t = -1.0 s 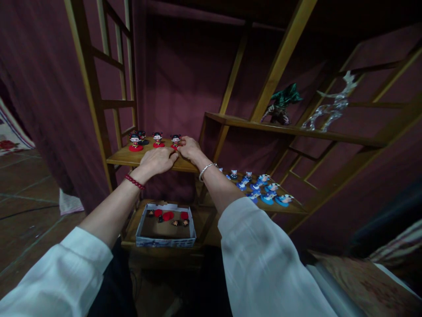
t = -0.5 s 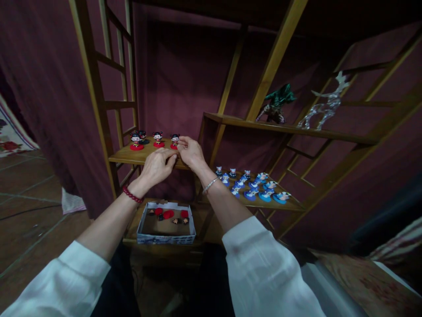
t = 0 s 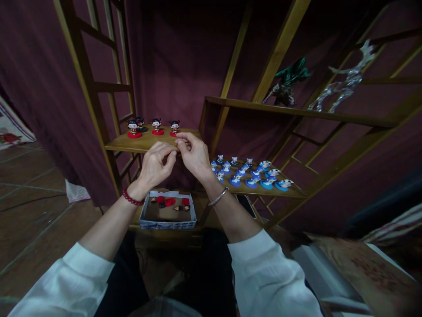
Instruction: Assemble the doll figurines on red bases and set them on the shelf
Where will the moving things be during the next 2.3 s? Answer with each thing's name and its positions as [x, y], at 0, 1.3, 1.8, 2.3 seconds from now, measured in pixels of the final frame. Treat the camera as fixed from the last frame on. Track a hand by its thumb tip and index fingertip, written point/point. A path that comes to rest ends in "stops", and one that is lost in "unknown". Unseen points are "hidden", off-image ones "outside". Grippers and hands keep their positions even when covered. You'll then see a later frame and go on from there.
left hand: [175, 153]/[180, 153] [177, 188]/[181, 185] [172, 209]/[174, 209] [171, 211]/[171, 210]
right hand: [180, 141]/[175, 136] [182, 181]/[174, 179] [178, 207]/[174, 204] [181, 214]/[178, 210]

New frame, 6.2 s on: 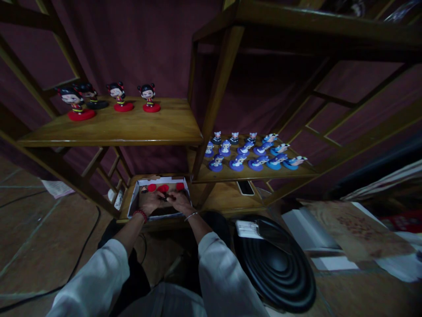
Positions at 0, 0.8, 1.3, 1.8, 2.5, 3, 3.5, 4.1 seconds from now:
black-haired doll figurine with peach face: [164, 198] [163, 206] [169, 202] [172, 199] stops
right hand: [168, 199]/[167, 196] [164, 208]/[160, 207] [168, 202]/[166, 197] [175, 197]/[172, 192] stops

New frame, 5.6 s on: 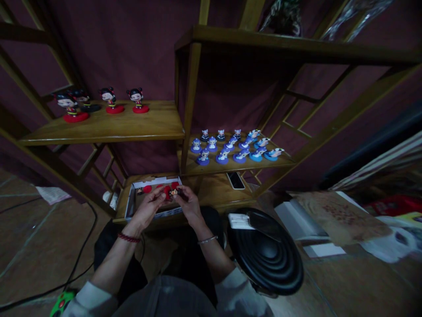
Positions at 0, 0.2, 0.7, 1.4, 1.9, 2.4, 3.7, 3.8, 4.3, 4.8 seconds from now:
black-haired doll figurine with peach face: [173, 192] [175, 193] [174, 196] [173, 194] [172, 194] [170, 189] [162, 183] [158, 181] [140, 170] [119, 139]
round red base: [166, 193] [166, 193] [167, 199] [166, 195] [166, 195] [164, 194] [162, 191] [159, 189] [141, 179] [120, 150]
left hand: [168, 194]/[169, 186] [168, 195]/[170, 187] [170, 198]/[171, 192] [169, 198]/[169, 188] [167, 199]/[169, 189] [165, 197]/[165, 187] [156, 193]/[160, 183] [152, 190]/[155, 179] [136, 182]/[138, 168] [114, 159]/[116, 142]
right hand: [175, 196]/[176, 189] [174, 196]/[176, 189] [175, 198]/[173, 192] [172, 197]/[172, 190] [171, 197]/[166, 189] [170, 195]/[171, 178] [159, 196]/[161, 177] [154, 194]/[156, 174] [135, 187]/[138, 157] [114, 162]/[112, 129]

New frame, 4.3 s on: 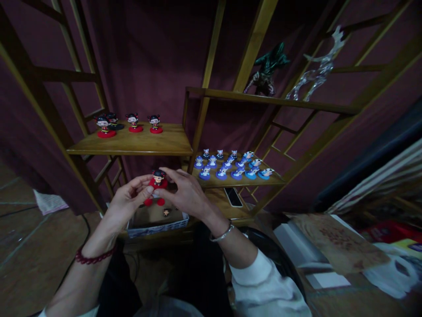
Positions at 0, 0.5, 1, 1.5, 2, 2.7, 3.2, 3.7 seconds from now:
smirking doll with hair buns on red base: [104, 127] [104, 127] [104, 127] [104, 126] [104, 126] [104, 126] [100, 125] [129, 126]
black-haired doll figurine with peach face: [158, 179] [150, 154] [145, 138] [138, 134] [126, 131] [124, 130] hidden hidden
round red base: [158, 186] [150, 162] [144, 147] [140, 141] [128, 138] [125, 137] hidden hidden
left hand: [156, 188]/[155, 177] [146, 168]/[145, 156] [136, 153]/[136, 144] [110, 134]/[105, 127] [116, 129]/[87, 106] [113, 127]/[89, 104] [110, 125]/[86, 102] [137, 129]/[124, 103]
right hand: [154, 192]/[157, 168] [146, 170]/[146, 147] [142, 151]/[142, 131] [136, 145]/[135, 130] [123, 140]/[126, 130] [122, 138]/[125, 128] unknown

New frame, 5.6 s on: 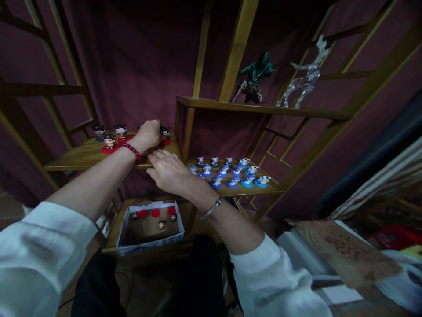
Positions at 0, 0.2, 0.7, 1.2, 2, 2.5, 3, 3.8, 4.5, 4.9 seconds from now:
black-haired doll figurine with peach face: [109, 142] [109, 142] [109, 142] [109, 142] [109, 142] [110, 142] [104, 140] [94, 139] [91, 138] [90, 138]
round red base: [111, 150] [111, 150] [111, 150] [111, 150] [111, 150] [111, 148] [105, 147] [97, 145] [93, 145] [92, 146]
left hand: [165, 139]/[162, 132] [166, 139]/[162, 132] [166, 139]/[162, 131] [154, 136]/[157, 130] [100, 148]/[98, 142] [113, 148]/[105, 144] [106, 146]/[99, 145] [100, 144]/[87, 135] [98, 143]/[81, 130] [97, 145]/[80, 130]
right hand: [148, 170]/[147, 163] [148, 171]/[146, 163] [147, 172]/[146, 162] [146, 171]/[146, 160] [131, 163]/[135, 157] [106, 162]/[113, 157] [94, 161]/[107, 160] [87, 155]/[100, 160] stops

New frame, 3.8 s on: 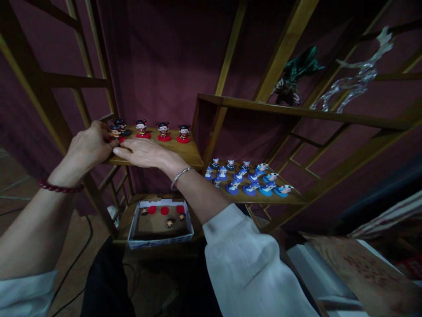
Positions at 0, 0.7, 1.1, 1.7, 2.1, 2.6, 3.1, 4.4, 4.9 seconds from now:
left hand: [122, 139]/[109, 129] [121, 138]/[104, 124] [119, 139]/[104, 124] [119, 140]/[106, 122] [118, 141]/[105, 123] [116, 138]/[106, 121] [125, 164]/[133, 153] unknown
right hand: [111, 150]/[121, 155] [112, 149]/[122, 157] [111, 148]/[122, 157] [110, 150]/[120, 156] [110, 150]/[120, 156] [111, 147]/[118, 151] [133, 157]/[124, 148] [170, 222]/[167, 218] [169, 221]/[168, 222]

